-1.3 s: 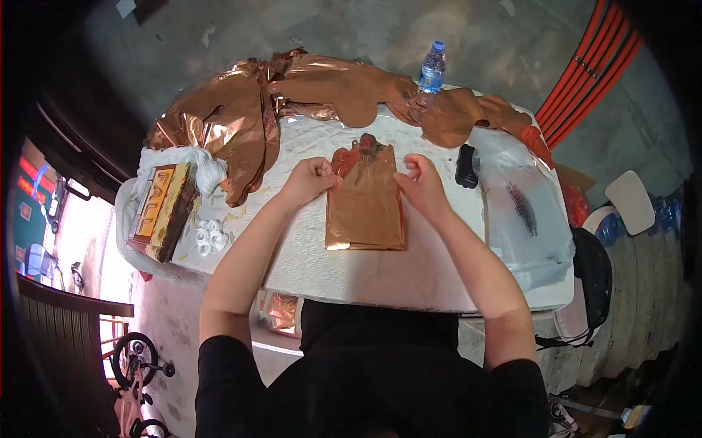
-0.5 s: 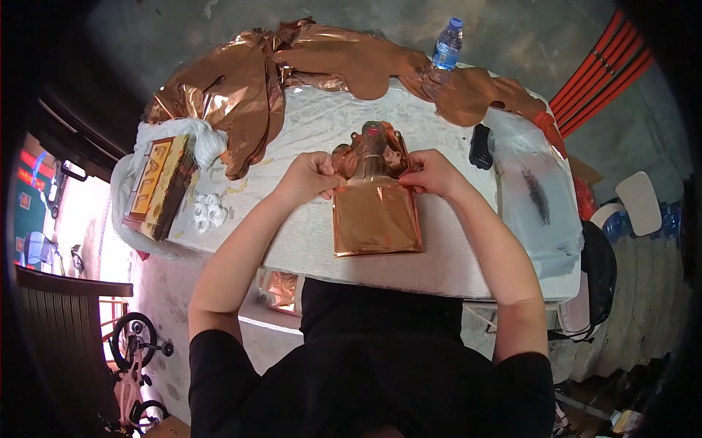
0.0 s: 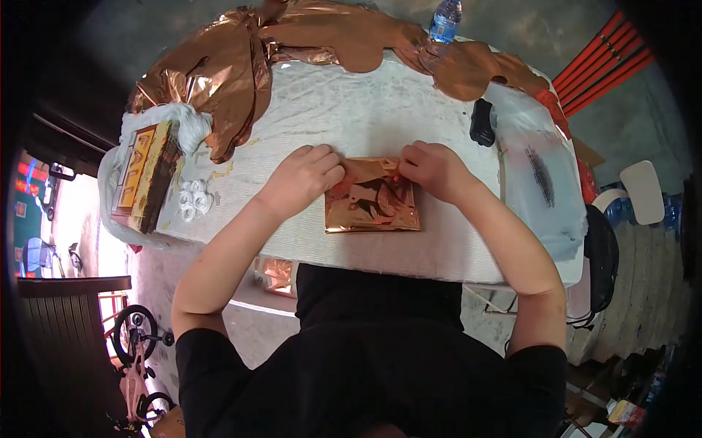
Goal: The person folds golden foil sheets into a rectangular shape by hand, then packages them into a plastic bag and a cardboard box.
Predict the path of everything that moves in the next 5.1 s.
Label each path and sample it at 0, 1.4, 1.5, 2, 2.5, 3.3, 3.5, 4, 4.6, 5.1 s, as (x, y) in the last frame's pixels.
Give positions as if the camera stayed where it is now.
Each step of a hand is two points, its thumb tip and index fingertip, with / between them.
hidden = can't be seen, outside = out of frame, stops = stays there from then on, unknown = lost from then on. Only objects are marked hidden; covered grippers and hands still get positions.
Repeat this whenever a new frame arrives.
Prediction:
folded golden foil sheet: (372, 195) (361, 198) (360, 197) (358, 198) (361, 209) (367, 225) (350, 170) (385, 155) (395, 147) (396, 146)
left hand: (327, 180)/(335, 174) (341, 216)/(351, 188) (333, 228)/(346, 193) (306, 177)/(316, 166) (307, 220)/(335, 190) (313, 234)/(327, 218) (311, 199)/(315, 196) (353, 178)/(359, 182) (163, 168)/(156, 161) (169, 138)/(162, 135)
right hand: (413, 175)/(407, 170) (373, 207)/(373, 159) (371, 209)/(372, 158) (370, 210)/(371, 159) (372, 219)/(366, 167) (401, 185)/(379, 173) (415, 176)/(393, 167) (417, 162)/(406, 156) (418, 156)/(415, 148) (423, 155)/(419, 146)

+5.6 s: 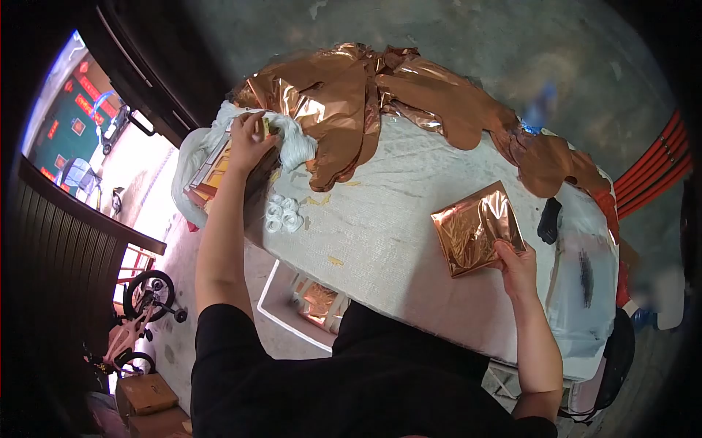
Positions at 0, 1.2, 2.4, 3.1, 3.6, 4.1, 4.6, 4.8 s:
folded golden foil sheet: (477, 228) (475, 242) (455, 244) (456, 248) (457, 247) (502, 230) (467, 233) (459, 248)
cardboard backing card: (225, 159) (412, 221) (436, 238) (436, 238) (436, 238) (436, 238) (457, 245) (458, 245)
small white ribbon roll: hidden hidden hidden hidden (267, 175) (443, 239) hidden hidden
left hand: (274, 138)/(264, 114) (410, 177)/(408, 181) (420, 216)/(411, 217) (272, 200)/(272, 199) (281, 177)/(277, 180) (434, 223)/(437, 216) (426, 279)/(429, 243) (402, 263)/(410, 232)
right hand: (499, 241)/(497, 234) (499, 249)/(494, 240) (474, 249)/(474, 247) (479, 250)/(477, 249) (481, 250)/(478, 248) (524, 236)/(521, 229) (494, 225)/(494, 226) (478, 234)/(478, 237)

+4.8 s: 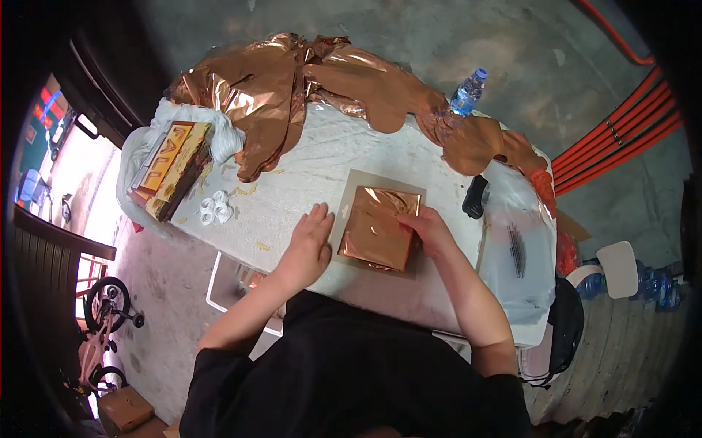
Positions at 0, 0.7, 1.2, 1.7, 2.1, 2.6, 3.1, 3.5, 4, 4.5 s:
folded golden foil sheet: (381, 227) (390, 229) (388, 229) (388, 229) (393, 229) (421, 234) (419, 232) (420, 230) (421, 243) (423, 236)
cardboard backing card: (378, 222) (378, 222) (378, 222) (378, 222) (384, 225) (418, 231) stops
clear plastic bag with printed text: hidden hidden hidden hidden hidden hidden hidden (517, 253) (461, 212) (327, 208)
left hand: (325, 244)/(330, 214) (380, 246)/(387, 216) (376, 253)/(386, 215) (373, 260)/(380, 214) (375, 260)/(384, 214) (411, 264)/(418, 216) (453, 248)/(468, 239) (488, 254)/(490, 251) (412, 195)/(426, 184) (273, 226)/(290, 213)
right hand: (399, 212)/(399, 215) (408, 216)/(417, 201) (391, 243)/(404, 203) (403, 270)/(418, 211) (423, 249)/(439, 213) (413, 238)/(426, 208) (409, 242)/(422, 208) (409, 239)/(422, 206) (410, 242)/(420, 213) (409, 240)/(423, 207)

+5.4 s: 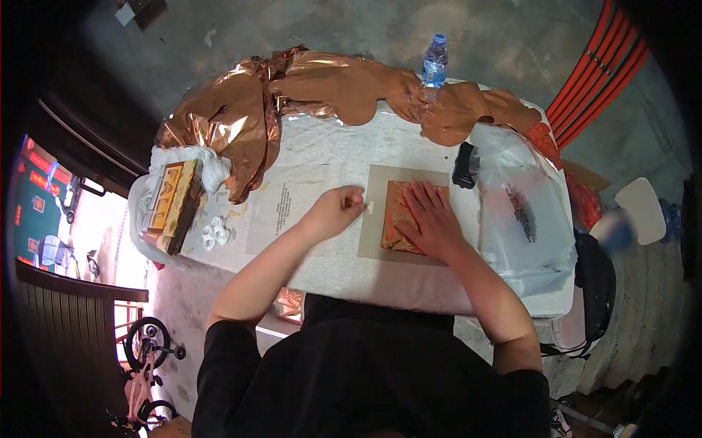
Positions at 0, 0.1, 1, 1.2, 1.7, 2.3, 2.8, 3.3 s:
folded golden foil sheet: (415, 219) (412, 219) (388, 221) hidden hidden hidden (387, 221) (388, 221)
left hand: (359, 210)/(362, 199) (363, 203)/(366, 193) (337, 202)/(330, 203) (331, 218)/(322, 203) (326, 213)/(325, 205) (334, 217)/(329, 216) (341, 223)/(334, 221) (349, 221)/(345, 221)

